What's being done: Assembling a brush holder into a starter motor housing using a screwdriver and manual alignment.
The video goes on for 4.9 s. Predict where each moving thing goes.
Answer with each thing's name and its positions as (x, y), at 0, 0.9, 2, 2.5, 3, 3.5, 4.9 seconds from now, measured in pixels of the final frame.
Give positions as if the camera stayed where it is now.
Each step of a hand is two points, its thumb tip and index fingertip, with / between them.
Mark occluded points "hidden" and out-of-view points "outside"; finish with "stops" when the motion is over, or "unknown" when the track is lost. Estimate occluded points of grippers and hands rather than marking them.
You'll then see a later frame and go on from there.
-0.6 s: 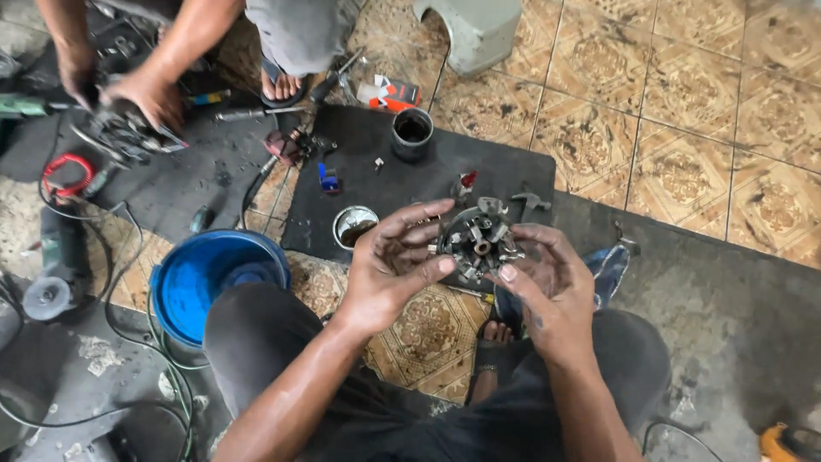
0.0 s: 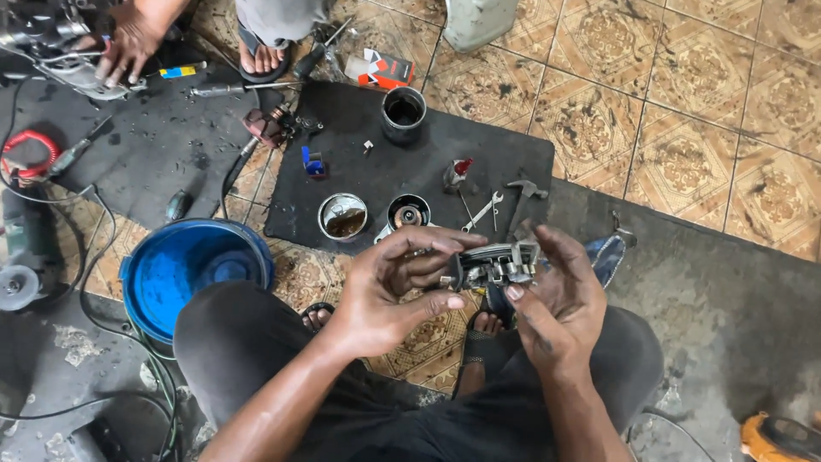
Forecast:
round metal brush holder assembly: (495, 266) (512, 286) (519, 300) (511, 293) (515, 283) (516, 286) (487, 277)
left hand: (465, 300)/(460, 251) (433, 308)/(460, 294) (494, 363)/(501, 353) (479, 336)/(497, 323) (477, 324)/(488, 307) (483, 330)/(495, 318) (458, 264)/(459, 243)
right hand: (510, 289)/(550, 229) (526, 308)/(554, 270) (520, 315)/(533, 278) (494, 320)/(515, 283) (527, 333)/(516, 266) (511, 302)/(512, 272) (500, 298)/(490, 255)

